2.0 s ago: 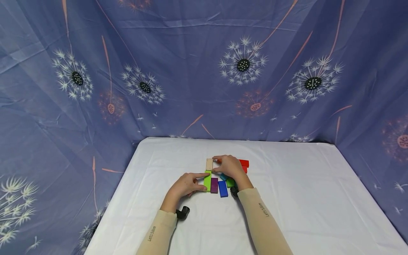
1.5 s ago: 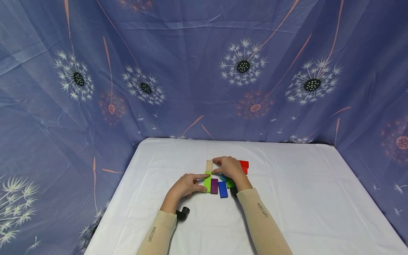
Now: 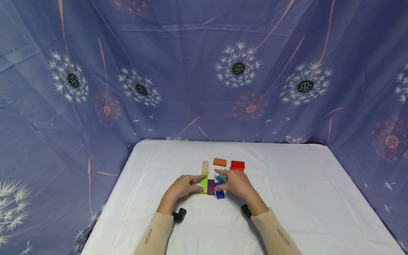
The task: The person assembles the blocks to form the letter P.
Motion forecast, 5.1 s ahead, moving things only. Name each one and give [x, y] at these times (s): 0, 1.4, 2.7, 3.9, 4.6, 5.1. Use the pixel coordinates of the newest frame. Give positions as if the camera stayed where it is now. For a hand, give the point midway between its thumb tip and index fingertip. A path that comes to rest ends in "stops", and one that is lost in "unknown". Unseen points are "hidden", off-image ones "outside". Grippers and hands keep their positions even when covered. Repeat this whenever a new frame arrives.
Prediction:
purple block: [211, 187] [213, 184] [212, 163] [208, 154] stops
right hand: [214, 182] [214, 186] [213, 165] [208, 154] stops

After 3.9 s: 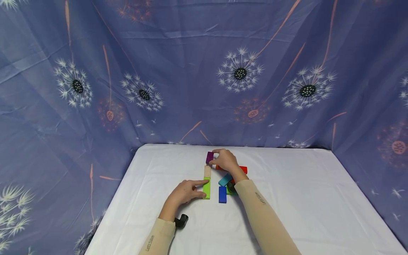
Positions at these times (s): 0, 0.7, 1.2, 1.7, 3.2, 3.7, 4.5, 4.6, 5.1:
right hand: [210, 158] [209, 159] [209, 161] [209, 161] [222, 166] [227, 181] [225, 197] stops

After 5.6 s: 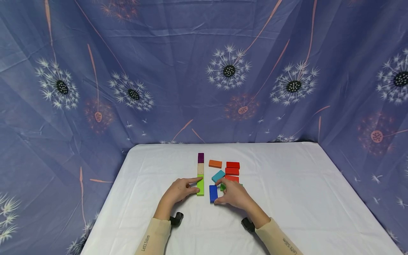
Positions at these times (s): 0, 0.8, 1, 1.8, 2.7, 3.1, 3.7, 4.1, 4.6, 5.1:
dark blue block: [214, 194] [201, 204] stops
right hand: [215, 196] [202, 206] [202, 208] [201, 207] [217, 179] [221, 175] [220, 179] stops

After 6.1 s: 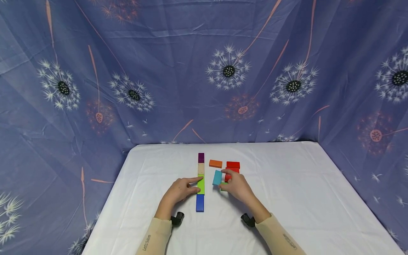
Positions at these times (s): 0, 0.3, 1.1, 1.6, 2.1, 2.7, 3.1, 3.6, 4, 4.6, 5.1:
light blue block: [217, 178] [215, 184] [203, 214] [200, 223] stops
right hand: [220, 180] [217, 186] [205, 218] [202, 228] [203, 225] [202, 224] [202, 225] [204, 206] [216, 184] [222, 169] [222, 162]

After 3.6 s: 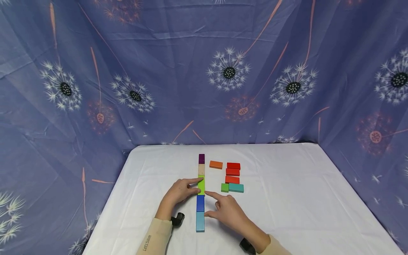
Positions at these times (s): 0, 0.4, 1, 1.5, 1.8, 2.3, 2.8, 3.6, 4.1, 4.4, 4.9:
orange block: [216, 165] [216, 165] [216, 165] [216, 165] [216, 165] [216, 165] [215, 165] [216, 164] [216, 163] [214, 158] [213, 157]
right hand: [204, 206] [216, 185] [222, 170] [223, 163] [222, 163] [221, 165] [221, 167] [221, 166] [221, 163] [220, 159] [218, 157]

